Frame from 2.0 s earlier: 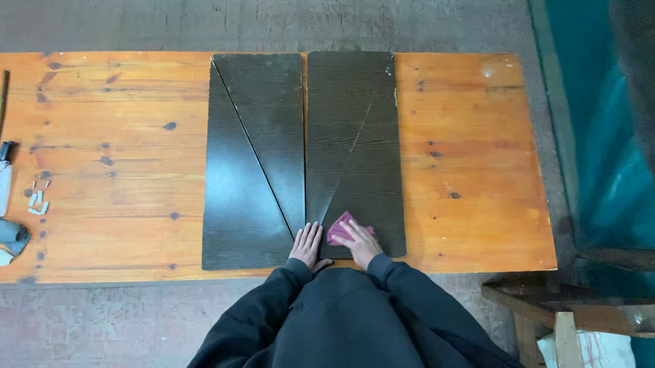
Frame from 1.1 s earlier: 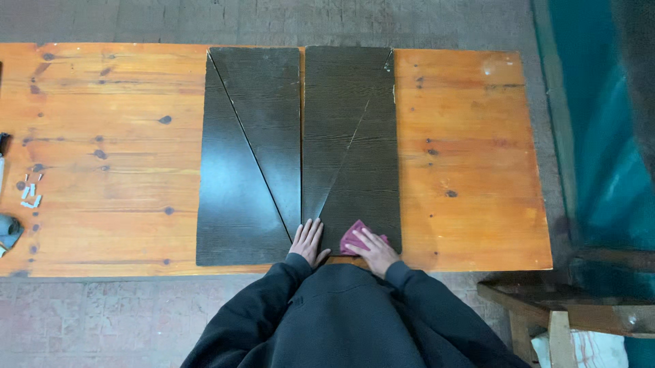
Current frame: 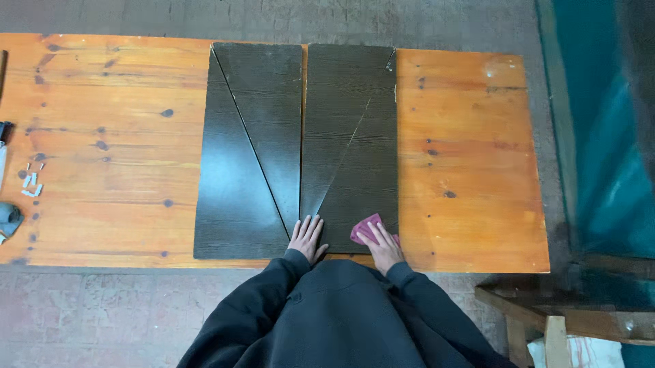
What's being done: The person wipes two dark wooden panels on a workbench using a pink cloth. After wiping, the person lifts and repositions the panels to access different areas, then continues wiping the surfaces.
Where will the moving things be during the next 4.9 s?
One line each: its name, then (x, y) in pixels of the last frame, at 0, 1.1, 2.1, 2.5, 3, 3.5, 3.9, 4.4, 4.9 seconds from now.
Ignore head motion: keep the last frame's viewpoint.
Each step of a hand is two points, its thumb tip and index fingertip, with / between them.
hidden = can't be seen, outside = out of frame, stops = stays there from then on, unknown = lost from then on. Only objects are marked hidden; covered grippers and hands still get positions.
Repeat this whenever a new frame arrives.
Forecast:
pink cloth: (369, 231) (379, 231) (358, 217) (349, 220) (337, 228) (342, 226) (342, 224) (340, 211) (339, 209)
right hand: (370, 246)/(355, 232) (379, 246)/(365, 231) (360, 231)/(344, 217) (354, 236)/(336, 223) (339, 243)/(321, 237) (346, 239)/(327, 233) (344, 239)/(327, 232) (341, 225)/(326, 214) (341, 224)/(324, 212)

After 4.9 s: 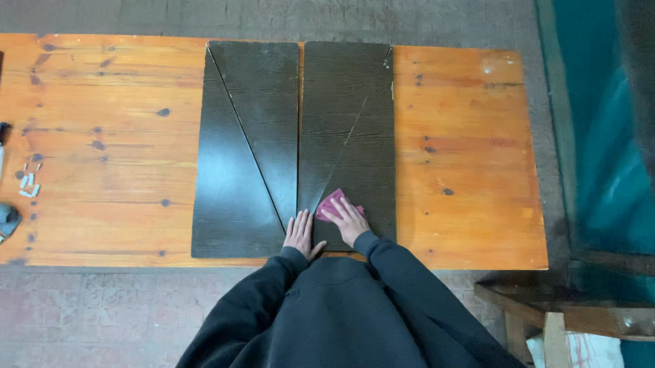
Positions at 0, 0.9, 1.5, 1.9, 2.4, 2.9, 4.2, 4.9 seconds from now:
pink cloth: (336, 208) (345, 200) (346, 211) (342, 208) (340, 200) (338, 203) (358, 196) (373, 199)
left hand: (329, 242)/(313, 211) (330, 239)/(314, 210) (330, 238)/(314, 210) (330, 235)/(314, 209) (329, 234)/(313, 209) (331, 234)/(315, 209) (335, 229)/(321, 200) (335, 228)/(323, 201)
right hand: (338, 223)/(321, 211) (348, 212)/(329, 204) (353, 227)/(330, 218) (342, 221)/(329, 217) (342, 222)/(326, 209) (328, 226)/(321, 212) (346, 216)/(341, 198) (364, 219)/(358, 201)

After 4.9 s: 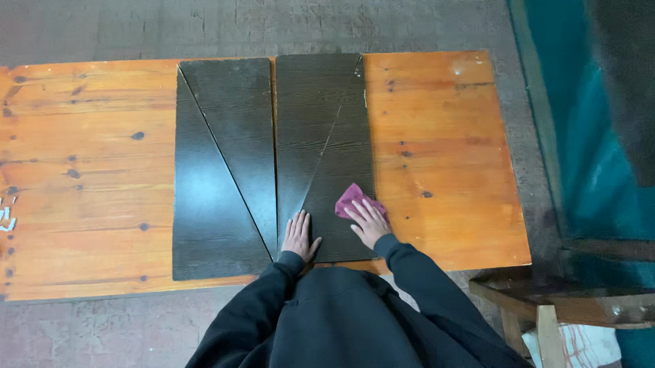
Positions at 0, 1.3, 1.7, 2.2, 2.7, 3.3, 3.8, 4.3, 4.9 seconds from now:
pink cloth: (358, 205) (357, 210) (358, 206) (358, 204) (355, 203) (349, 198) (347, 204) (359, 196) (363, 190)
right hand: (351, 226)/(344, 209) (353, 232)/(343, 216) (353, 228)/(344, 211) (353, 226)/(343, 208) (349, 225)/(341, 207) (339, 220)/(335, 200) (342, 227)/(334, 209) (360, 215)/(347, 201) (356, 202)/(352, 184)

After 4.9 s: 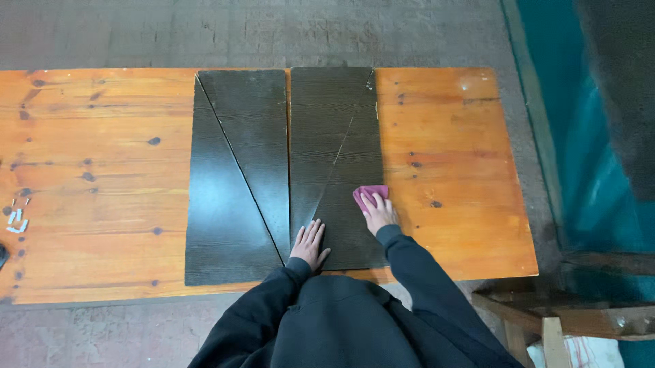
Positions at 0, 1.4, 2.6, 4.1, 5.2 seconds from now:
pink cloth: (372, 199) (359, 209) (352, 218) (376, 208) (352, 188)
left hand: (331, 249)/(325, 222) (322, 256)/(319, 229) (322, 252)/(313, 226) (343, 241)/(334, 217) (344, 235)/(335, 211)
right hand: (364, 211)/(361, 193) (354, 221)/(347, 204) (351, 234)/(339, 220) (373, 222)/(364, 207) (355, 206)/(340, 191)

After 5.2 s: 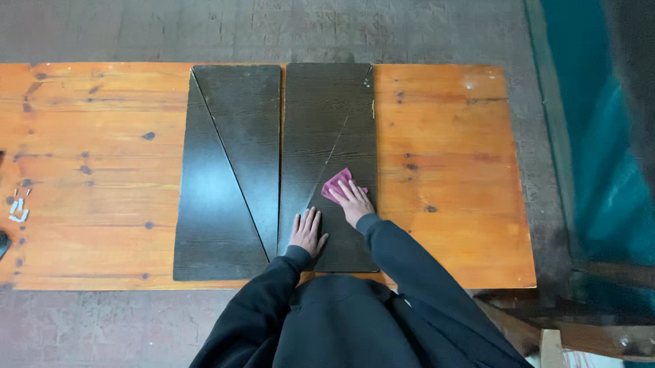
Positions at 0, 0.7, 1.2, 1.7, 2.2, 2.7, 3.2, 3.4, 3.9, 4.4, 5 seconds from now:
pink cloth: (341, 186) (363, 188) (360, 177) (347, 172) (343, 174) (353, 167) (361, 165) (354, 167) (358, 157) (361, 153) (352, 156)
left hand: (331, 234)/(321, 208) (337, 226)/(328, 201) (340, 219)/(332, 195) (340, 215)/(332, 192) (340, 213)/(335, 190) (340, 212)/(336, 189) (339, 210)/(337, 186) (340, 210)/(338, 186) (342, 209)/(340, 185) (341, 202)/(339, 178) (342, 199)/(340, 176)
right hand: (344, 205)/(329, 189) (365, 205)/(352, 191) (365, 194)/(348, 181) (350, 190)/(335, 173) (347, 193)/(331, 177) (351, 183)/(340, 167) (358, 181)/(350, 165) (350, 183)/(343, 167) (356, 172)/(347, 157) (358, 168)/(350, 151) (346, 171)/(340, 154)

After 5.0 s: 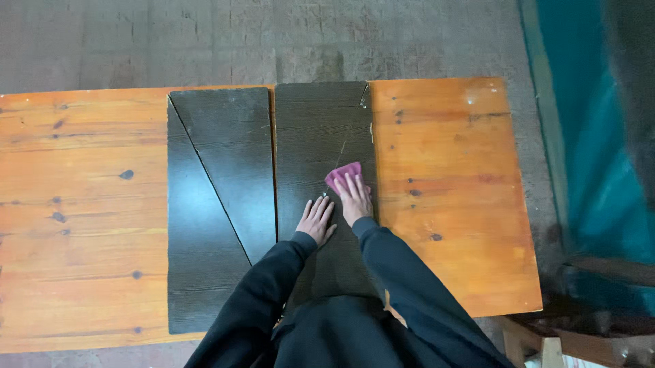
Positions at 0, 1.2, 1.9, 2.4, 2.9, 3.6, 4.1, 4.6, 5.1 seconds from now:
pink cloth: (346, 179) (352, 178) (355, 172) (356, 177) (358, 174) (360, 179) (354, 176) (349, 168) (362, 165)
right hand: (341, 195)/(334, 178) (341, 188)/(338, 170) (346, 182)/(341, 166) (347, 189)/(341, 173) (349, 186)/(343, 169) (352, 191)/(346, 174) (346, 188)/(339, 173) (342, 182)/(335, 167) (351, 174)/(350, 157)

